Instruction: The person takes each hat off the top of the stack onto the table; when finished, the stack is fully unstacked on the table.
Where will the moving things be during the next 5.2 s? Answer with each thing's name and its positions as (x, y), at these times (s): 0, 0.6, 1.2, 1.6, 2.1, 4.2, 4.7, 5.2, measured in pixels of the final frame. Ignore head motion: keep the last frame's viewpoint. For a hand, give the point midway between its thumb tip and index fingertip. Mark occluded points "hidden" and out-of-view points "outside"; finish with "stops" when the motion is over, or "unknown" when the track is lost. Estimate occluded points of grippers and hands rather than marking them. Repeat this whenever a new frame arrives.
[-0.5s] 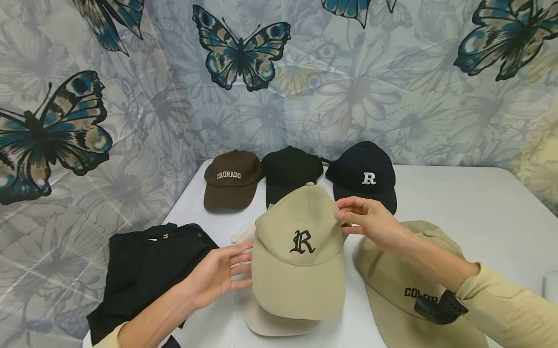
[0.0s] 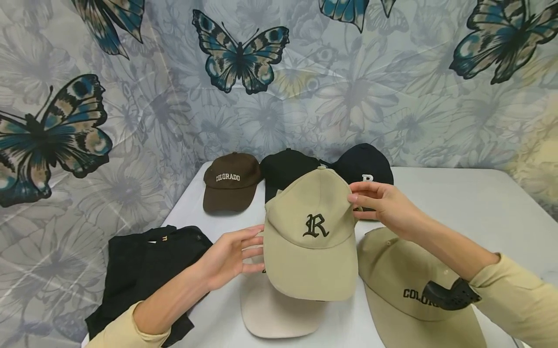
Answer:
khaki cap with black letter R: (311, 234) (337, 209) (368, 189) (385, 177) (402, 169) (451, 176) (456, 179) (457, 186)
left hand: (270, 230) (296, 205) (328, 182) (347, 171) (363, 162) (409, 171) (415, 175) (419, 180)
right hand: (355, 196) (379, 172) (413, 154) (431, 143) (447, 134) unknown

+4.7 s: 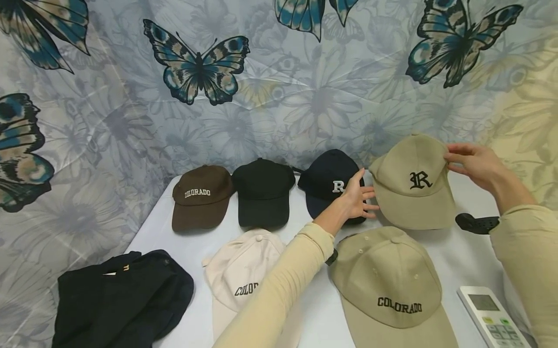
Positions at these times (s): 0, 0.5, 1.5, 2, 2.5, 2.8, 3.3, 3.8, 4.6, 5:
khaki cap with black letter R: (414, 184) (416, 190) (409, 189) (405, 195) stops
cream COLORADO cap: (248, 285) (248, 285) (248, 285) (248, 285) (248, 285) (248, 285) (248, 285) (248, 285) (248, 285) (242, 305)
left hand: (381, 178) (385, 183) (382, 177) (382, 169) (373, 164) (351, 160) (312, 175) (274, 206) (242, 246) (243, 251)
right hand: (450, 153) (451, 159) (456, 150) (453, 148) (435, 148) (412, 146) (368, 166) (333, 197) (296, 243) (290, 254)

